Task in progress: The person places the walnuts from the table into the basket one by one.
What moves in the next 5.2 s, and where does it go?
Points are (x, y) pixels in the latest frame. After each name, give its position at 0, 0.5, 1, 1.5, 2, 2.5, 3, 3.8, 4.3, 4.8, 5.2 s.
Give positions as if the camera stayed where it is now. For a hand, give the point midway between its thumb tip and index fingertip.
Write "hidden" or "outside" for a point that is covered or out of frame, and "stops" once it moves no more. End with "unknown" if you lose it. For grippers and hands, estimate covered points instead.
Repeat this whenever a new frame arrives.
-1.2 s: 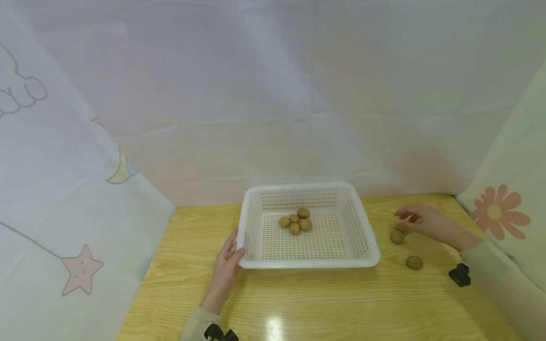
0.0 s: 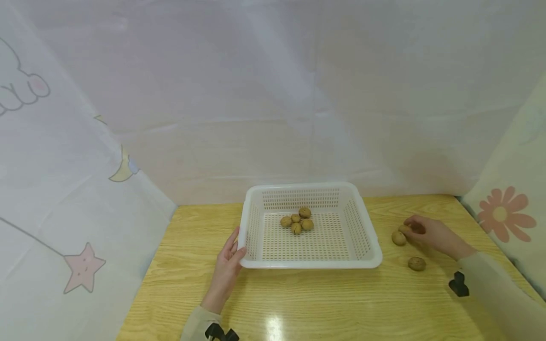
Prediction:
brown walnut: (404, 228) (400, 224) (385, 214) (355, 201) (326, 197) (316, 208) (316, 215) stops
right hand: (411, 231) (407, 225) (391, 215) (360, 204) (331, 199) (320, 209) (320, 216) (330, 207) (361, 206) (407, 215) (418, 220)

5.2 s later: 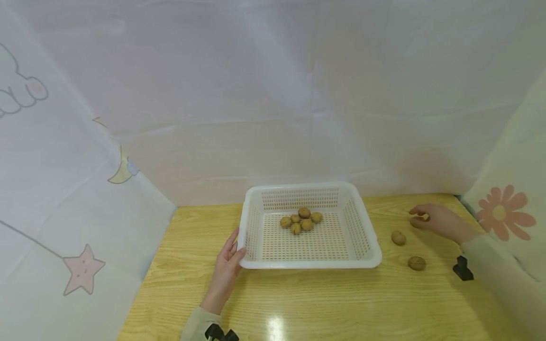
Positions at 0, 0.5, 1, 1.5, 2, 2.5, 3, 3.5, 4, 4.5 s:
brown walnut: (417, 222) (417, 222) (410, 225) (394, 215) (358, 201) (319, 205) (306, 223) (301, 230) (306, 238) (306, 238)
right hand: (418, 219) (423, 223) (414, 224) (398, 216) (362, 203) (322, 207) (309, 225) (307, 232) (305, 227) (321, 216)

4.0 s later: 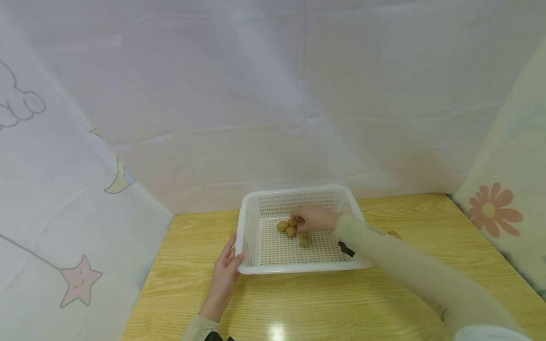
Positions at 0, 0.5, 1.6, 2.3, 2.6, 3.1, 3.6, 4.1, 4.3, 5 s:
brown walnut: (412, 262) (412, 262) (412, 262) (411, 262) (410, 259) (398, 245) (379, 228) (335, 218) (317, 218) (290, 233)
right hand: (302, 230) (317, 219) (397, 239) (416, 263) (416, 262) (404, 248) (385, 231) (339, 221) (322, 221) (294, 235)

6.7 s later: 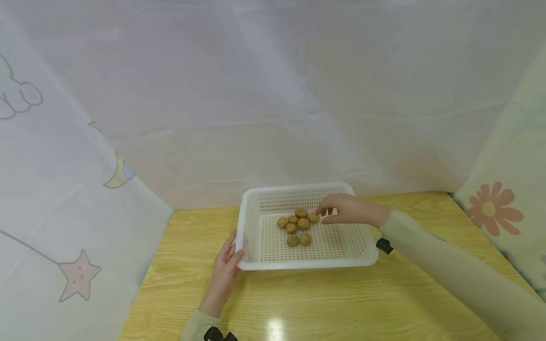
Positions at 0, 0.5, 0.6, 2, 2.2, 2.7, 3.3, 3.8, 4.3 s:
brown walnut: (393, 235) (393, 235) (393, 235) (393, 234) (390, 229) (383, 218) (339, 209) (313, 221) (311, 229)
right hand: (325, 221) (362, 221) (373, 221) (395, 234) (394, 230) (388, 220) (341, 213) (317, 222) (315, 233)

